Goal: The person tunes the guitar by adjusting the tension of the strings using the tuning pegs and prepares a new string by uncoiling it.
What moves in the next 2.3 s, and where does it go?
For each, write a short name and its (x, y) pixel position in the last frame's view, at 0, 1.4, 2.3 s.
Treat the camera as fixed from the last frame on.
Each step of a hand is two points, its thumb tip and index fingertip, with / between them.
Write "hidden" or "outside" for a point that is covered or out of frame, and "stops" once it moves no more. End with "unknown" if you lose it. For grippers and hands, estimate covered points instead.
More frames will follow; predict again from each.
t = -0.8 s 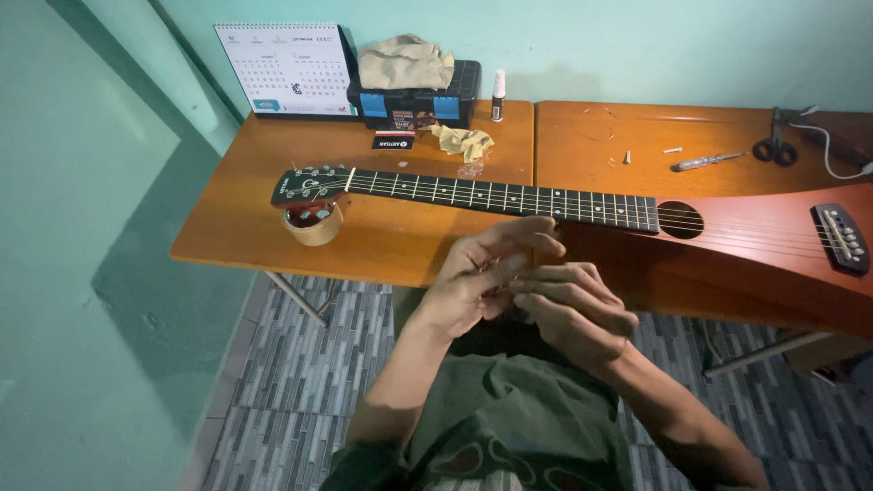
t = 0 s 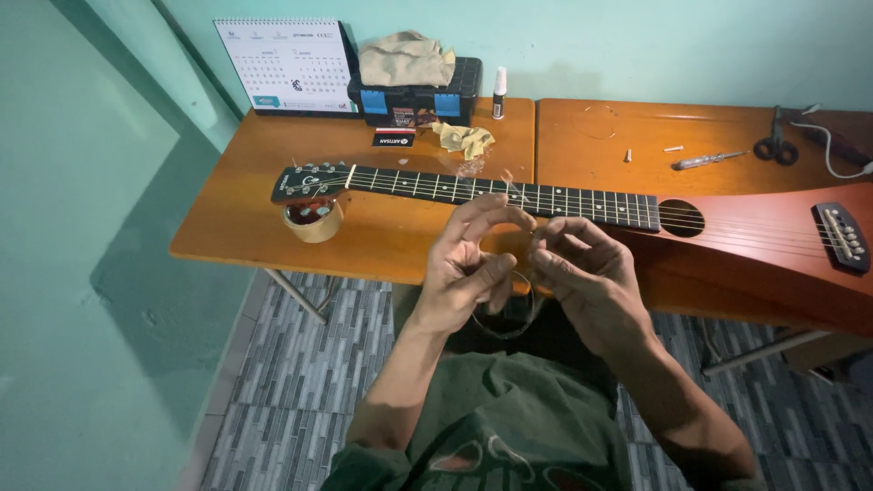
coiled guitar string: (506, 297) (511, 262) (501, 255)
left hand: (510, 254)/(502, 193) (469, 220)/(486, 218) (518, 247)/(516, 229)
right hand: (539, 255)/(545, 230) (615, 245)/(599, 214) (534, 251)/(524, 251)

